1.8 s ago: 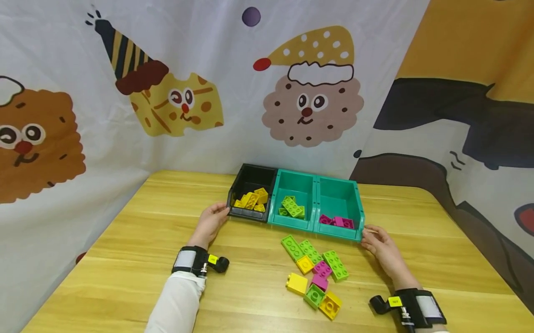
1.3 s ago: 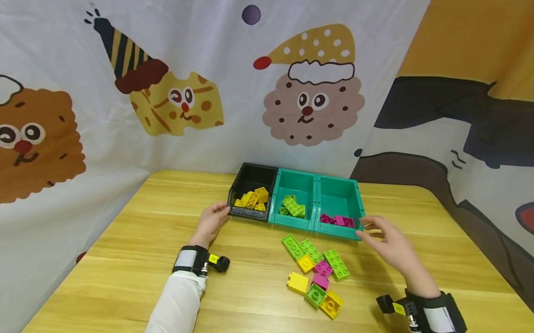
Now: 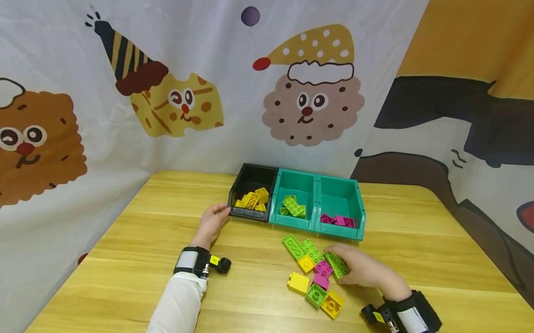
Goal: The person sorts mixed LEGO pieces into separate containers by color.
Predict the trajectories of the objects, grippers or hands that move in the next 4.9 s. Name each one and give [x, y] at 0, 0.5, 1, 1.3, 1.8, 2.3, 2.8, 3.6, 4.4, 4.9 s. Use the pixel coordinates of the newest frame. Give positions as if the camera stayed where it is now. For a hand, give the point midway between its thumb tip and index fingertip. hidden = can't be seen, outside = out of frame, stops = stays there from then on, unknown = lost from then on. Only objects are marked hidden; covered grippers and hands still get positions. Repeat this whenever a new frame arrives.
long lime green brick: [337, 265] [339, 258] [328, 246] [320, 227] [306, 200] [301, 199] [298, 204] [302, 202] stops
right hand: [333, 270] [337, 261] [327, 247] [318, 228] [305, 197] [302, 195] [298, 200] [303, 199] [315, 213] [325, 230]

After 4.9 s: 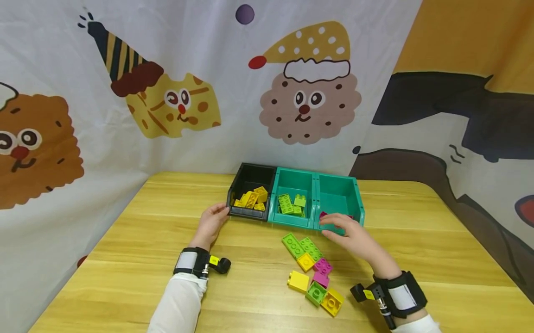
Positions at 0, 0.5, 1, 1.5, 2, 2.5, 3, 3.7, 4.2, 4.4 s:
magenta studded brick: [323, 267] [323, 267] [322, 267] [325, 269] [326, 269] [330, 255] [335, 220] [331, 202] [329, 205] [328, 205]
right hand: [324, 229] [323, 253] [321, 265] [322, 267] [324, 269] [328, 254] [335, 217] [333, 199] stops

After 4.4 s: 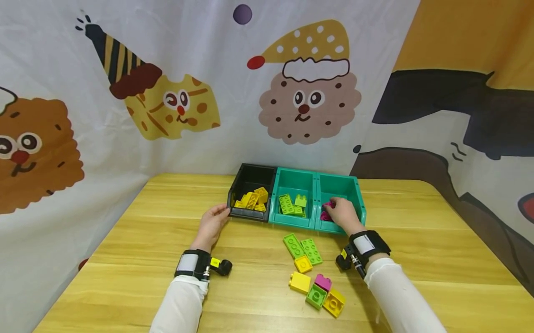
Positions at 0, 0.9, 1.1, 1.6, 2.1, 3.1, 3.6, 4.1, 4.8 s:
magenta square brick: [323, 282] [323, 282] [323, 282] [323, 282] [323, 282] [320, 279] [320, 276] [320, 272] [325, 249]
right hand: [332, 203] [334, 196] [332, 197] [328, 218] [323, 247] [314, 283] [317, 284] [318, 279] [324, 251]

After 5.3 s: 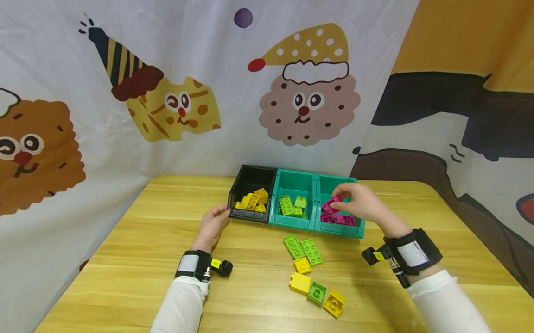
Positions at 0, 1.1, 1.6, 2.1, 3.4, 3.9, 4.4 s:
right hand: [335, 204] [337, 201] [337, 209] [334, 208] [309, 231] [314, 246] [319, 270]

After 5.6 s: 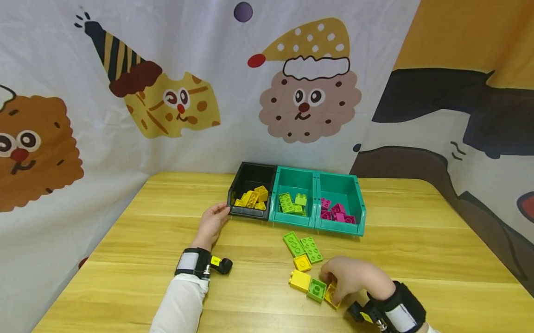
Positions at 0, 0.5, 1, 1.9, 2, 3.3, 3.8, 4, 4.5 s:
yellow square brick: [333, 296] [332, 274] [323, 247] [264, 193] [261, 195] [256, 201] [259, 205] stops
right hand: [334, 298] [333, 277] [324, 248] [264, 193] [260, 194] [252, 208] [257, 202] [263, 198] [285, 206]

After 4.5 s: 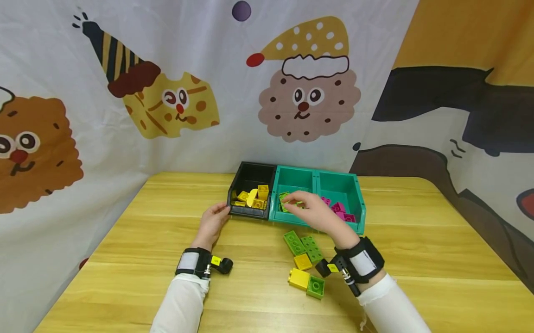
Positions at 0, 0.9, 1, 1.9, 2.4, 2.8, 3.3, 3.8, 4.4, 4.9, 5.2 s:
long lime green brick: [312, 249] [312, 249] [312, 249] [312, 250] [313, 249] [313, 239] [313, 200] [302, 189] [289, 196] stops
right hand: [285, 205] [313, 241] [314, 245] [311, 254] [313, 252] [313, 242] [312, 201] [302, 187] [291, 193] [295, 190] [293, 187]

